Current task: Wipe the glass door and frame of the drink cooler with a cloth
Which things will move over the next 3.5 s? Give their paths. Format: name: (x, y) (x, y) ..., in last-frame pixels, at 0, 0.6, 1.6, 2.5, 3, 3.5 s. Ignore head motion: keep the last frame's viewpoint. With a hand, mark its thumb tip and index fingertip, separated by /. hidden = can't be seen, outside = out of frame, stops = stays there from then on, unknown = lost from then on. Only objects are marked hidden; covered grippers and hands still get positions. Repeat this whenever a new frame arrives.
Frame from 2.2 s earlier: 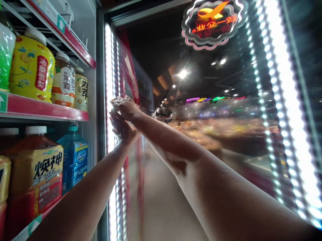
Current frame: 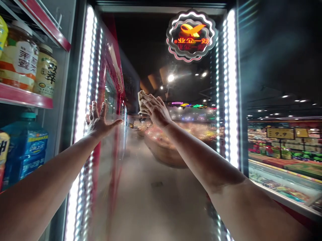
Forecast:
beige cleaning cloth: (143, 102) (158, 99) (180, 100) (193, 106) (208, 102) (217, 105)
right hand: (147, 106)/(139, 97) (161, 105)/(153, 96) (182, 106)/(176, 97) (197, 109)/(190, 101) (208, 108)/(203, 100) (218, 111)/(213, 101)

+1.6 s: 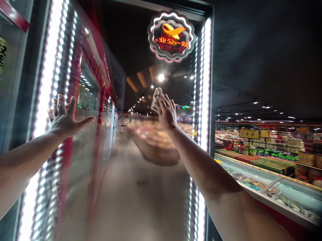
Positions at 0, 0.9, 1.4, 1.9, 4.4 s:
beige cleaning cloth: (157, 99) (169, 106) (183, 103) (190, 106) (173, 111)
right hand: (158, 105)/(153, 96) (172, 109)/(167, 101) (183, 109)/(179, 100) (192, 111)/(187, 102) (173, 116)/(169, 106)

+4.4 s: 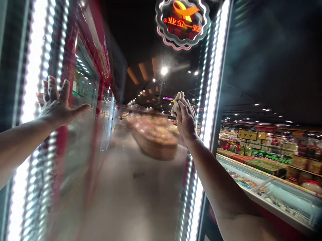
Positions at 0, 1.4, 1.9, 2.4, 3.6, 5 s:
beige cleaning cloth: (178, 104) (156, 100) (147, 99) (141, 96) (110, 99) (76, 92)
right hand: (178, 111)/(174, 99) (157, 109)/(152, 97) (149, 108)/(143, 96) (143, 105)/(137, 93) (117, 108)/(106, 96) (79, 99)/(70, 89)

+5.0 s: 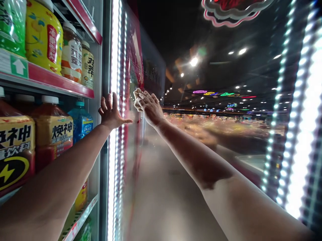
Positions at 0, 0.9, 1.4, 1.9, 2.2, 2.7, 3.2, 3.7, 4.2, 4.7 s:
beige cleaning cloth: (139, 99) (129, 98) (122, 101) (120, 104) (119, 102) (121, 105) (123, 106) (134, 104) (145, 106) (153, 105)
left hand: (133, 120)/(113, 93) (132, 121)/(107, 95) (129, 120)/(104, 97) (129, 118)/(105, 97) (130, 118)/(103, 98) (131, 119)/(103, 99) (132, 119)/(103, 102) (133, 119)/(114, 99) (132, 119)/(125, 104) (131, 121)/(130, 108)
right hand: (142, 105)/(135, 98) (132, 102)/(126, 95) (122, 103)/(118, 95) (119, 107)/(113, 102) (119, 106)/(114, 100) (122, 106)/(116, 101) (124, 109)/(117, 103) (136, 110)/(129, 103) (147, 113)/(138, 105) (156, 114)/(148, 106)

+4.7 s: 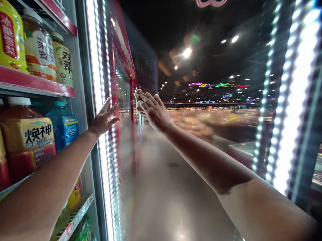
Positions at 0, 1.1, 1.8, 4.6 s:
beige cleaning cloth: (139, 100) (157, 105) (172, 100) (256, 110)
left hand: (119, 119)/(118, 105) (131, 121)/(115, 103) (130, 122)/(112, 103) unknown
right hand: (143, 109)/(135, 101) (162, 113)/(153, 106) (177, 111)/(167, 101) (263, 117)/(254, 103)

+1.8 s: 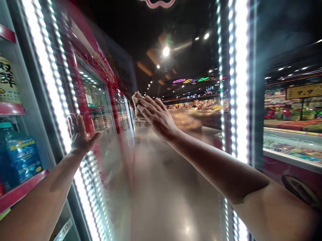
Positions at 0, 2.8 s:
beige cleaning cloth: (138, 104) (214, 105)
right hand: (145, 115)/(133, 106) (220, 111)/(211, 99)

